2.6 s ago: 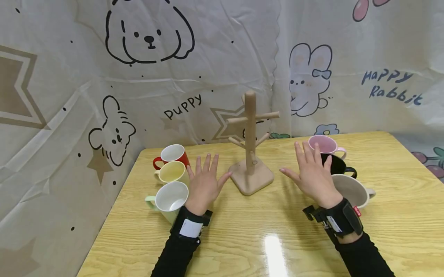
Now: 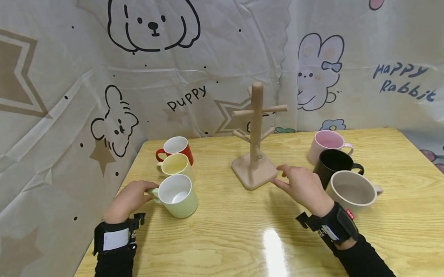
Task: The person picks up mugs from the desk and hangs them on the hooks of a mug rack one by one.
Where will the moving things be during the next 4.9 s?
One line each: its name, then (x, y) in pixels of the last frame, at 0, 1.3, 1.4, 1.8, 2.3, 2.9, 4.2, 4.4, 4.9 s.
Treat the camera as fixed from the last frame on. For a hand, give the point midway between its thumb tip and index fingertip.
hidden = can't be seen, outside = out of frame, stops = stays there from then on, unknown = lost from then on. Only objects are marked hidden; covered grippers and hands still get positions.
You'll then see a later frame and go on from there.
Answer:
light green ribbed mug: (178, 196) (208, 193) (215, 191) (250, 193) (254, 206) (255, 198) (261, 194) (273, 189) (277, 174)
left hand: (156, 191) (181, 184) (189, 181) (221, 180) (229, 188) (228, 186) (222, 173) (205, 162) (203, 163)
right hand: (268, 175) (268, 176) (268, 175) (270, 174) (272, 173) (270, 171) (256, 177) (270, 176) (277, 163)

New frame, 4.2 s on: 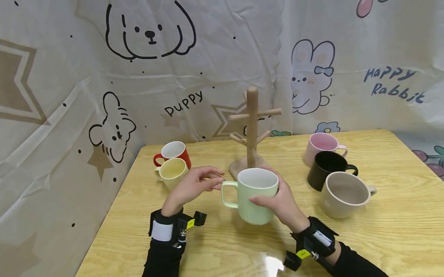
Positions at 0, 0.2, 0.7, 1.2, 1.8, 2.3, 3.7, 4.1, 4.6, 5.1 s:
light green ribbed mug: (257, 196) (268, 190) (272, 176) (270, 176) (265, 174) stops
left hand: (219, 176) (201, 166) (200, 167) (203, 169) (204, 172) (205, 172) (193, 170) (189, 172) (195, 177) (199, 179)
right hand: (252, 180) (265, 178) (273, 166) (272, 166) (269, 167) (271, 166) (318, 137) (312, 149) (292, 175) (285, 130)

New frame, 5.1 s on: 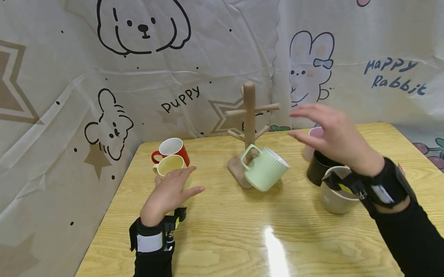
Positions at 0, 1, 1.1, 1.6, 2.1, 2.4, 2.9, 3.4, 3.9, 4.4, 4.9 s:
light green ribbed mug: (266, 169) (265, 169) (262, 170) (239, 164) (227, 153) (231, 157) stops
right hand: (283, 126) (241, 100) (243, 99) (247, 97) (240, 98) (241, 98) (265, 80) (296, 134) (282, 147) (273, 167) (275, 173)

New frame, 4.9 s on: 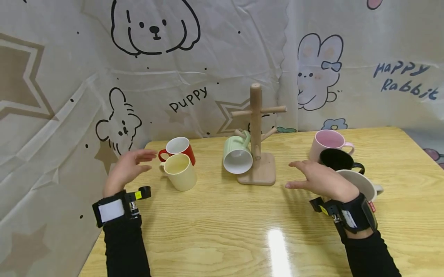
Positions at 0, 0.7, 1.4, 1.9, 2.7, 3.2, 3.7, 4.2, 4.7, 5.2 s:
pale yellow mug: (180, 172) (181, 173) (190, 175) (213, 186) (271, 179) (274, 185) (275, 185) (274, 186) (269, 187) (273, 176)
left hand: (156, 161) (162, 167) (171, 170) (189, 176) (238, 169) (243, 177) (243, 175) (244, 175) (211, 161) (192, 162)
right hand: (280, 174) (279, 177) (278, 178) (278, 178) (282, 176) (286, 169) (276, 155) (262, 171) (263, 171) (271, 166)

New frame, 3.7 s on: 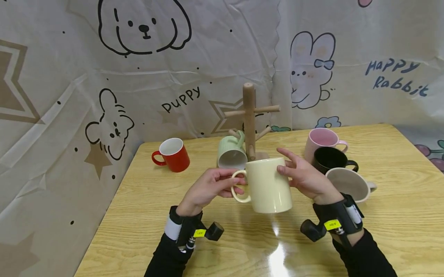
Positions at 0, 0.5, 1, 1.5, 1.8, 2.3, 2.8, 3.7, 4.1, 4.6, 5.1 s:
pale yellow mug: (268, 185) (268, 187) (263, 187) (267, 176) (267, 175) (264, 176) (261, 170) (256, 169) stops
left hand: (237, 176) (238, 176) (205, 162) (185, 164) (183, 164) (183, 164) (183, 164) (185, 164) (184, 165) (180, 165) (174, 163)
right hand: (270, 155) (256, 172) (257, 171) (266, 166) (267, 165) (263, 165) (261, 160) (258, 164) (260, 164) (295, 149) (289, 140)

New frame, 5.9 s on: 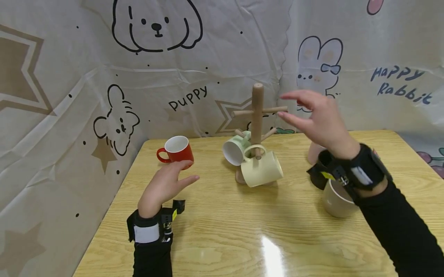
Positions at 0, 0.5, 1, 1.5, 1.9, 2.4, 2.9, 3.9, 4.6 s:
light green ribbed mug: (236, 150) (236, 150) (238, 149) (268, 146) (276, 151) (276, 156) stops
pale yellow mug: (262, 169) (262, 169) (259, 170) (248, 169) (241, 161) (236, 157) stops
right hand: (273, 110) (247, 97) (248, 99) (253, 99) (255, 99) (251, 98) (247, 87) (296, 149) (280, 172)

